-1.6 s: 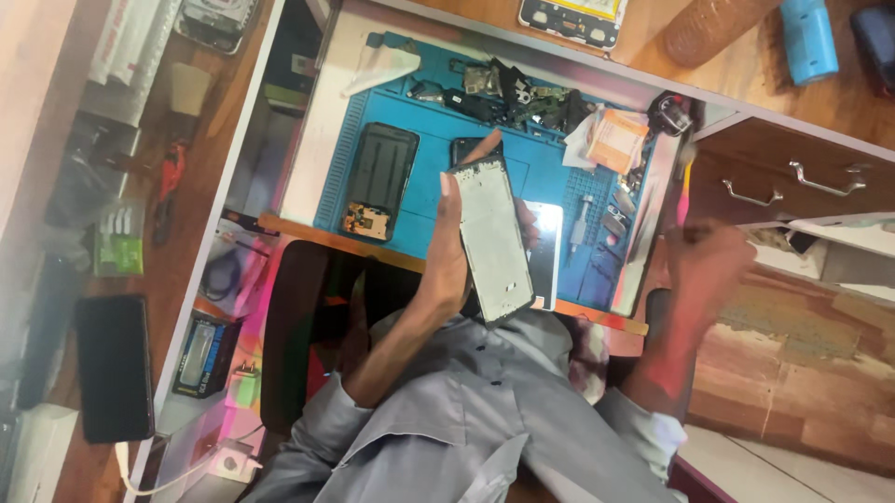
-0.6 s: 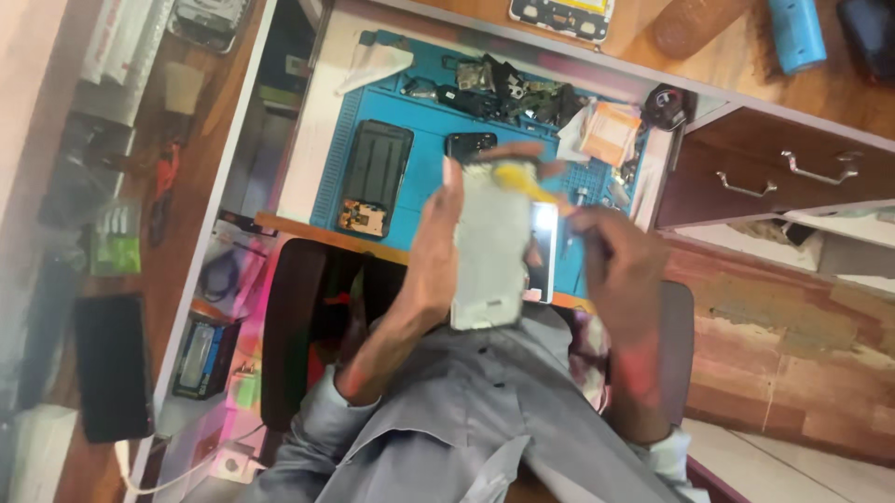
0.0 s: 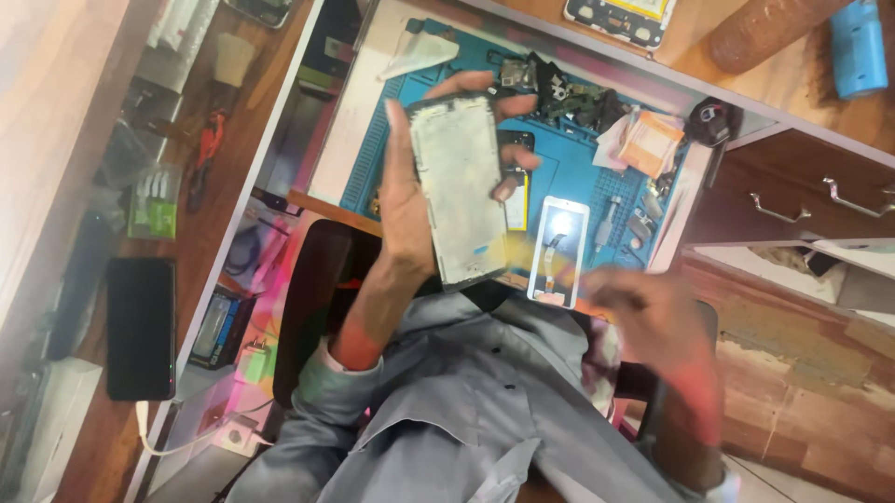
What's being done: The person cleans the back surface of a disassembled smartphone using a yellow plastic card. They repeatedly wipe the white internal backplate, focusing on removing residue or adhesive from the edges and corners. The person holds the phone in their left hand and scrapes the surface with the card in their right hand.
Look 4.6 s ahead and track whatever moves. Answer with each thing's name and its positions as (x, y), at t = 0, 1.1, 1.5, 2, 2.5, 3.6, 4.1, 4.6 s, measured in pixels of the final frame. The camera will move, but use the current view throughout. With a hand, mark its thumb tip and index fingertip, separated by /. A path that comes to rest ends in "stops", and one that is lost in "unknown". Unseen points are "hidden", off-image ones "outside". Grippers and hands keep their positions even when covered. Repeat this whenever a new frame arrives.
phone frame with white backplate: (459, 190) (453, 182) (405, 154) (414, 150) (407, 160) (427, 232) (463, 252) (475, 231)
yellow and pink toothbrush: (576, 279) (559, 193) (599, 204) (514, 280) (606, 188) (633, 232) (633, 232) hidden
small black scraper card: hidden hidden hidden hidden hidden (658, 230) (691, 221) (580, 169)
left hand: (386, 102)/(483, 91) (380, 141)/(439, 88) (305, 122)/(379, 71) (300, 119)/(376, 78) (297, 114)/(362, 79) (356, 170)/(386, 210) (392, 199)/(421, 265) (353, 293)/(396, 161)
right hand: (592, 276)/(577, 282) (576, 225)/(569, 225) (601, 230)/(588, 236) (570, 272)/(555, 268) (629, 214)/(616, 203) (658, 235)/(663, 219) (675, 226)/(679, 229) (566, 181)/(583, 183)

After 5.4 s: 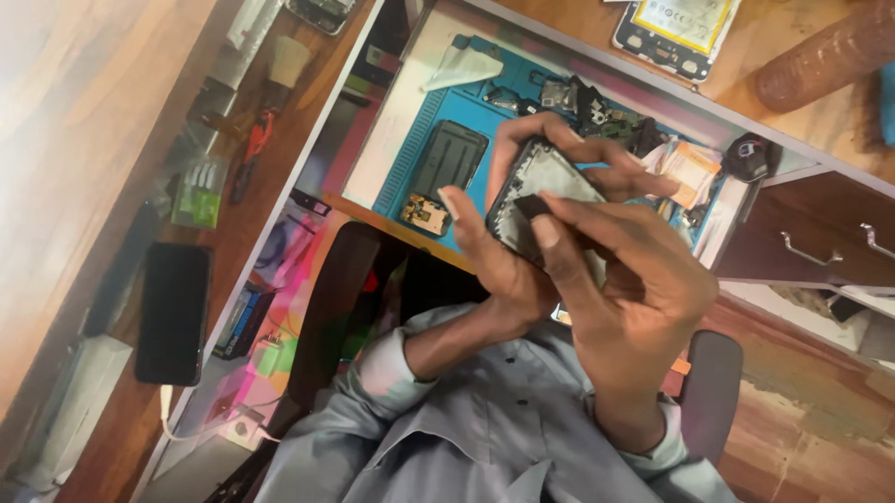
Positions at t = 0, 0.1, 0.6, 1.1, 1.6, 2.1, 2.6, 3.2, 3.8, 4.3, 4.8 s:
phone frame with white backplate: (557, 210) (562, 208) (564, 212) (569, 196) (574, 264) (553, 261) (556, 244) (569, 250) (555, 258) (559, 233) (568, 257)
small black scraper card: (531, 207) (536, 201) (536, 202) (539, 212) (552, 216) (554, 185) (526, 243) (606, 183) (565, 172) (506, 315) (589, 171)
left hand: (432, 198)/(564, 171) (441, 195)/(575, 174) (455, 185)/(583, 163) (467, 185)/(584, 196) (497, 156)/(606, 195) (520, 173)/(601, 135) (517, 141)/(597, 137) (531, 150)/(617, 162) (533, 158)/(600, 163) (526, 124)/(580, 166) (545, 171)/(604, 170)
right hand: (549, 226)/(563, 202) (551, 221)/(563, 202) (549, 217)/(566, 197) (547, 224)/(564, 202) (562, 225)/(575, 203) (554, 196)/(569, 174) (535, 258)/(538, 237) (604, 199)/(629, 167) (566, 187)/(581, 164) (515, 332)/(514, 329) (593, 192)/(607, 174)

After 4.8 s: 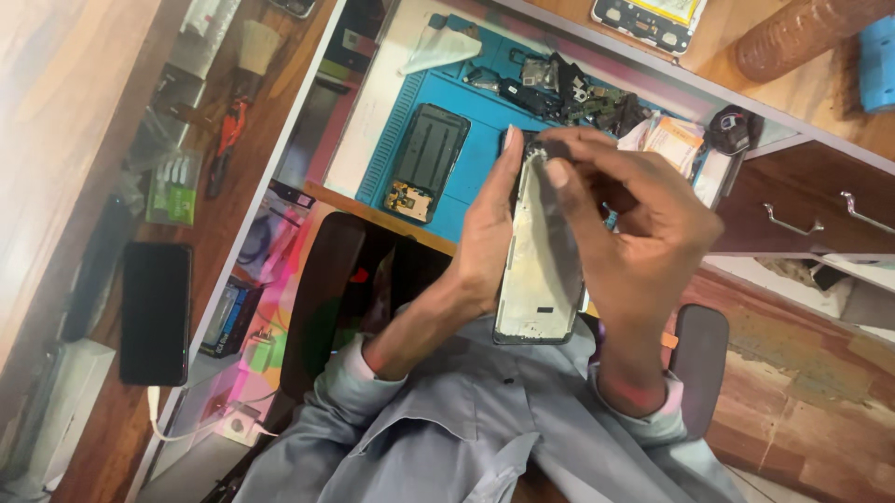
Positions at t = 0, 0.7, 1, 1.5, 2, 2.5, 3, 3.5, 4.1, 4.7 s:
phone frame with white backplate: (541, 240) (530, 244) (531, 249) (541, 230) (543, 230) (555, 239) (566, 204) (574, 211) (578, 214) (574, 220)
small black scraper card: (555, 149) (539, 153) (529, 171) (562, 171) (589, 171) (613, 171) (654, 163) (648, 147) (610, 165) (639, 156)
left hand: (513, 153)/(574, 149) (507, 154)/(564, 155) (508, 145)/(571, 166) (514, 127)/(571, 152) (516, 126)/(574, 155) (516, 143)/(582, 131) (580, 265)/(542, 159) (581, 270)/(548, 170) (590, 271)/(558, 182) (586, 274)/(543, 203)
right hand: (560, 171)/(574, 152) (543, 168)/(557, 152) (532, 182)/(541, 165) (517, 321)/(508, 300) (513, 285)/(513, 266) (621, 183)/(616, 173) (658, 175)/(667, 160) (649, 157)/(673, 140) (615, 175)/(633, 161) (646, 163)/(656, 159)

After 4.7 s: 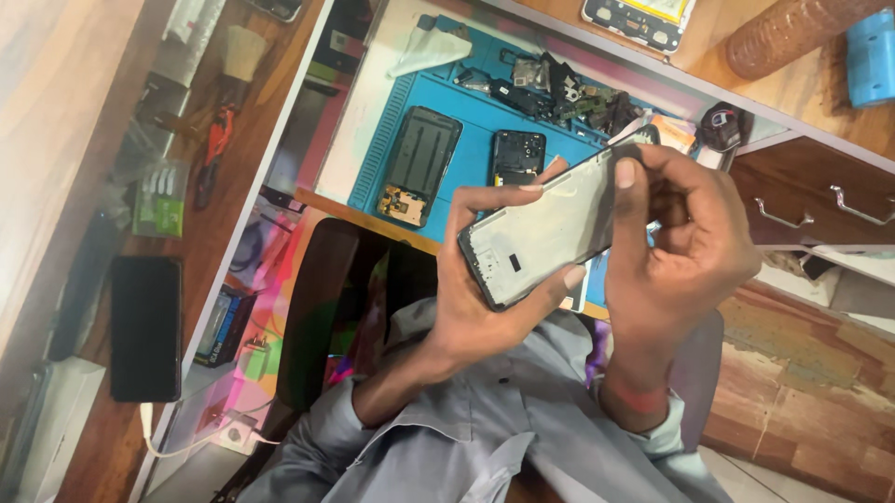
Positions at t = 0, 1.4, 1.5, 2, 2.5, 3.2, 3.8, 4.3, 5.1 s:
small black scraper card: (626, 152) (603, 179) (598, 182) (569, 199) (551, 207) (585, 185) (551, 204) (537, 209) (573, 187)
left hand: (576, 274)/(530, 203) (564, 272)/(545, 194) (564, 274)/(545, 195) (567, 280)/(536, 181) (548, 265)/(549, 180) (549, 259)/(550, 174) (532, 246)/(547, 176) (538, 249)/(544, 181) (543, 249)/(549, 181)
right hand: (633, 160)/(644, 156) (610, 189)/(625, 170) (603, 190)/(619, 174) (575, 200)/(592, 189) (556, 212)/(570, 195) (589, 192)/(597, 184) (556, 209)/(570, 193) (550, 216)/(560, 198) (579, 189)/(591, 182)

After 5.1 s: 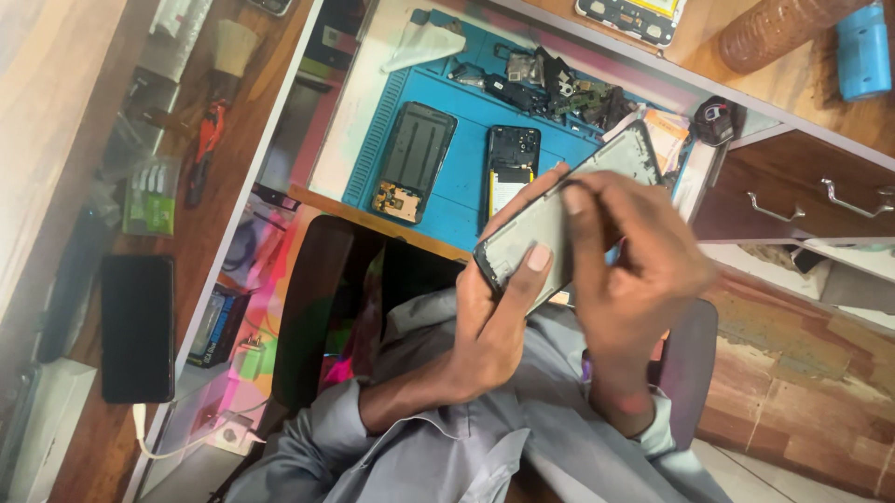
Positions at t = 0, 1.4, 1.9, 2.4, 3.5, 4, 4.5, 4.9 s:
phone frame with white backplate: (562, 218) (584, 250) (575, 249) (566, 234) (562, 259) (574, 256) (554, 259) (559, 298)
small black scraper card: (572, 184) (537, 236) (530, 236) (504, 236) hidden hidden (508, 282) (529, 235)
left hand: (542, 247)/(548, 178) (596, 358)/(563, 189) (578, 306)/(576, 220) (574, 275)/(564, 226) (558, 309)/(561, 218) (572, 307)/(574, 214) (555, 311)/(559, 187) (550, 341)/(568, 201)
right hand: (578, 186)/(591, 180) (549, 246)/(561, 221) (540, 254)/(554, 225) (513, 243)/(531, 224) (517, 267)/(517, 250) (526, 250)/(537, 224) (521, 285)/(521, 253) (550, 291)/(527, 281)

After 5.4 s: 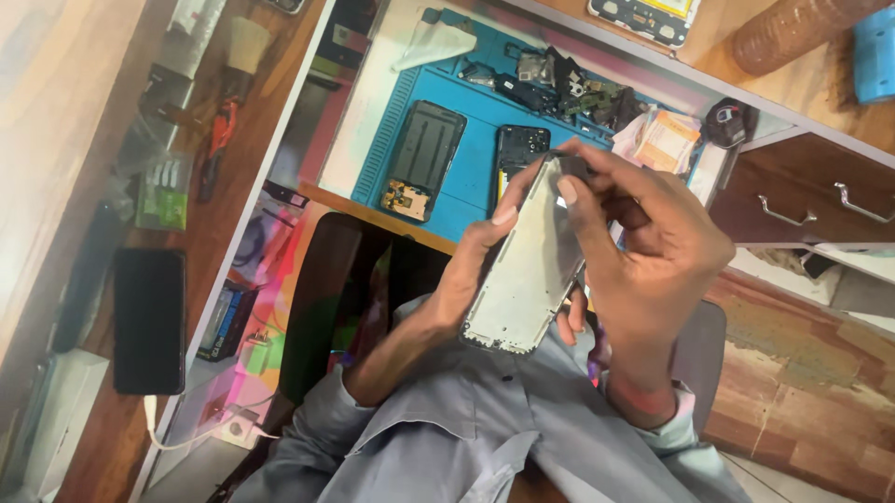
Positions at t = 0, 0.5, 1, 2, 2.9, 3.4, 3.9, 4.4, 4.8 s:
phone frame with white backplate: (533, 256) (530, 262) (529, 263) (536, 271) (537, 264) (532, 249) (532, 250) (518, 229) (521, 225)
small black scraper card: (572, 166) (553, 168) (552, 168) (568, 185) (512, 245) (506, 240) (514, 220) (479, 266) (481, 297)
left hand: (508, 213)/(565, 150) (509, 211)/(557, 160) (503, 211)/(559, 165) (516, 209)/(562, 181) (501, 190)/(558, 156) (493, 194)/(535, 162) (496, 196)/(538, 160) (473, 170)/(524, 144) (478, 167)/(516, 138)
right hand: (573, 193)/(594, 156) (559, 181)/(574, 165) (558, 183)/(576, 159) (578, 195)/(590, 174) (526, 255)/(531, 236) (518, 250)/(521, 225) (523, 229)/(531, 207) (489, 276)/(491, 253) (496, 304)/(491, 290)

